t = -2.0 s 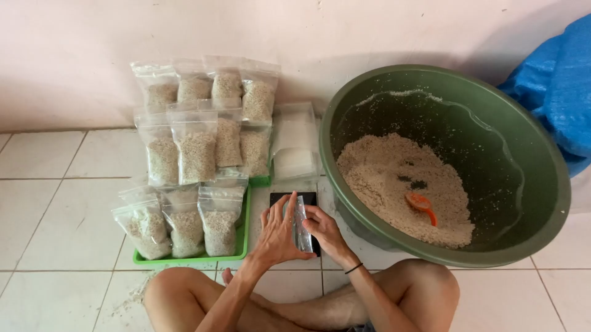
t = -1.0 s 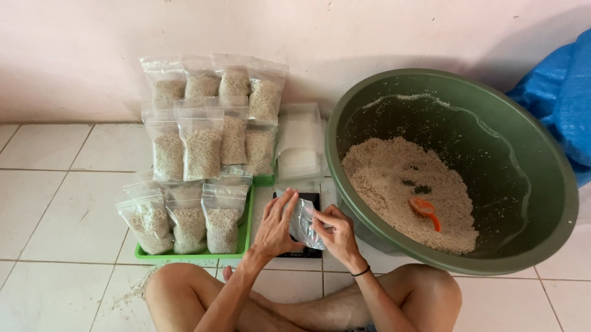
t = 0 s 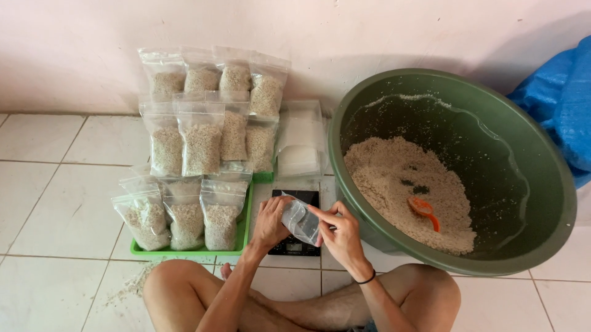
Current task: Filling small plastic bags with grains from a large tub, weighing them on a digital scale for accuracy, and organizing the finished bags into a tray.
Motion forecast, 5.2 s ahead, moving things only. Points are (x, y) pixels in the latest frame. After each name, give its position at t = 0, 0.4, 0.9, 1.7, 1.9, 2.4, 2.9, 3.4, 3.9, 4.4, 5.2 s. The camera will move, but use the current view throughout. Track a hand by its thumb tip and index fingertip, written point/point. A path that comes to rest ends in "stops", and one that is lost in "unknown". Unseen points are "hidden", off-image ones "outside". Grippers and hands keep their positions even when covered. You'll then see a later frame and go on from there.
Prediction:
small clear zip bag: (301, 221) (301, 220) (297, 217) (296, 218) (293, 219) (296, 214) (295, 222) (302, 214) (296, 213) (297, 218) (290, 209)
left hand: (294, 224)/(294, 202) (304, 235)/(293, 190) (299, 223)/(281, 184) (295, 222)/(286, 188) (290, 219)/(282, 187) (279, 210)/(285, 202) (275, 203)/(274, 212) (296, 221)/(284, 182) (307, 229)/(297, 188) (302, 232)/(303, 197) (300, 225)/(295, 185)
right hand: (325, 221)/(310, 205) (322, 220)/(310, 203) (320, 218)/(305, 202) (312, 222)/(302, 207) (311, 222)/(300, 209) (315, 220)/(305, 204) (315, 230)/(300, 213) (315, 218)/(304, 201) (306, 225)/(318, 190) (287, 236)/(303, 184) (279, 227)/(280, 184)

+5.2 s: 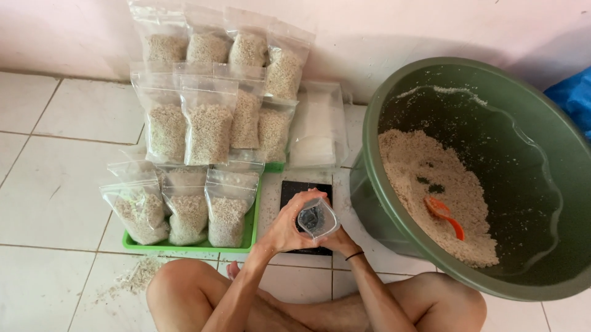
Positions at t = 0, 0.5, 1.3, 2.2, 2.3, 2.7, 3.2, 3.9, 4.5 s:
small clear zip bag: (317, 219) (330, 220) (466, 185) (451, 172) (452, 172) (449, 174) (454, 182) (455, 189) (450, 186)
orange plastic scoop: (442, 211) (442, 211) (442, 211) (424, 183) (426, 184) (431, 211) (475, 197) (498, 182) (490, 178)
left hand: (329, 239)/(325, 194) (349, 263)/(327, 180) (485, 226)/(458, 158) (480, 206)/(442, 144) (477, 207)/(442, 146) (474, 214)/(435, 147) (464, 221)/(451, 155) (464, 220)/(440, 155) (463, 212)/(432, 155)
right hand: (302, 239)/(304, 189) (312, 249)/(308, 200) (441, 222)/(457, 220) (445, 190)/(450, 198) (449, 191)/(454, 198) (451, 215)/(471, 223) (502, 208)/(502, 231) (544, 209)/(533, 223) (518, 210)/(526, 215)

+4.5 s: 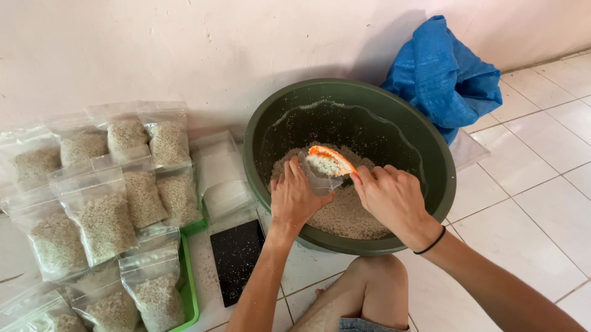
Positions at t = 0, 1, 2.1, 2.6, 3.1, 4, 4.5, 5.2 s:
orange plastic scoop: (333, 162) (365, 207) (362, 153) (337, 164) (333, 164) (344, 154) (380, 206) (357, 197)
right hand: (356, 179)/(366, 179) (384, 199)/(388, 200) (395, 158)/(386, 158) (364, 174)/(358, 169) (363, 173)/(360, 172) (372, 171)/(365, 163) (391, 199)/(395, 202) (381, 191)/(374, 197)

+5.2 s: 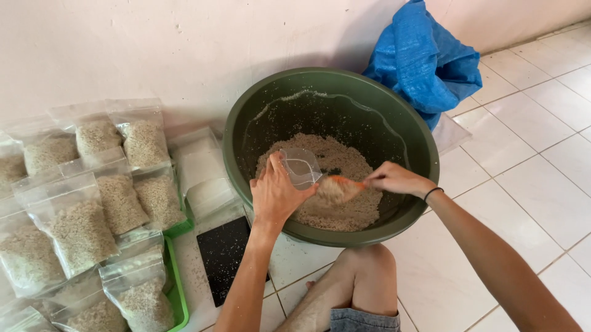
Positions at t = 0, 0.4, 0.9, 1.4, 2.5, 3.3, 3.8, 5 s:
orange plastic scoop: (343, 188) (340, 141) (313, 156) (313, 156) (353, 195) (343, 157) (322, 154) (312, 158)
right hand: (366, 181)/(359, 187) (370, 147)/(364, 145) (344, 164)/(337, 160) (345, 165)/(337, 162) (361, 193)/(367, 195) (369, 158)/(365, 159) (353, 165)/(344, 156) (346, 171)/(337, 166)

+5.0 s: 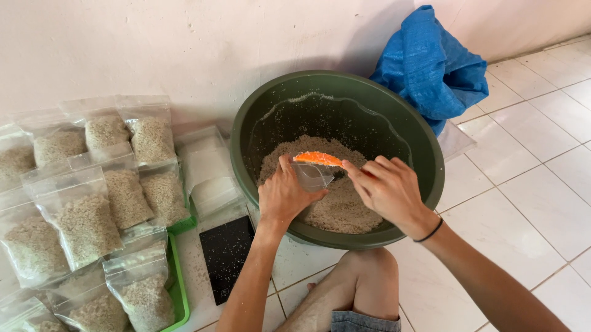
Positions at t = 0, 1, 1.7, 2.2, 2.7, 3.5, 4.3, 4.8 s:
orange plastic scoop: (319, 160) (343, 198) (352, 158) (330, 155) (327, 159) (323, 161) (354, 162) (355, 200)
right hand: (353, 173)/(343, 168) (360, 196)/(356, 197) (386, 163)/(376, 160) (363, 166)/(352, 157) (360, 169)/(349, 162) (359, 173)/(345, 167) (372, 168)/(372, 171) (367, 197)/(366, 199)

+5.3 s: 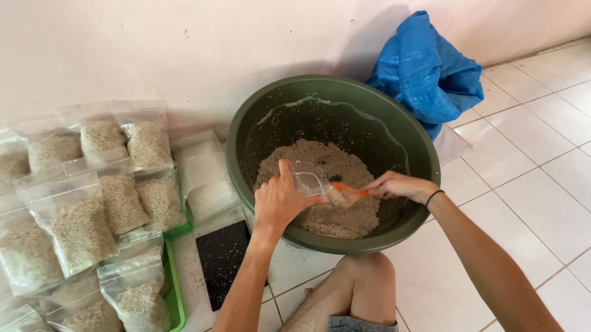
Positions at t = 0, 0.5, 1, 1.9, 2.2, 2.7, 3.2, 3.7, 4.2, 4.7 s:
orange plastic scoop: (345, 194) (340, 151) (322, 163) (320, 162) (333, 152) (340, 138) (354, 122) (339, 120) (341, 167) (335, 196)
left hand: (325, 200)/(290, 172) (326, 199)/(289, 171) (326, 198)/(289, 170) (327, 198)/(290, 171) (327, 199)/(290, 172) (293, 179)/(295, 173) (287, 174)/(287, 178) (283, 174)/(281, 177) (274, 182)/(278, 178) (273, 179)/(277, 178)
right hand: (370, 189)/(359, 193) (377, 157)/(364, 152) (360, 173)/(347, 163) (362, 180)/(346, 171) (367, 173)/(355, 162) (332, 187)/(344, 179) (329, 177)/(342, 168) (330, 174)/(338, 161) (355, 175)/(362, 173) (348, 193)/(350, 198)

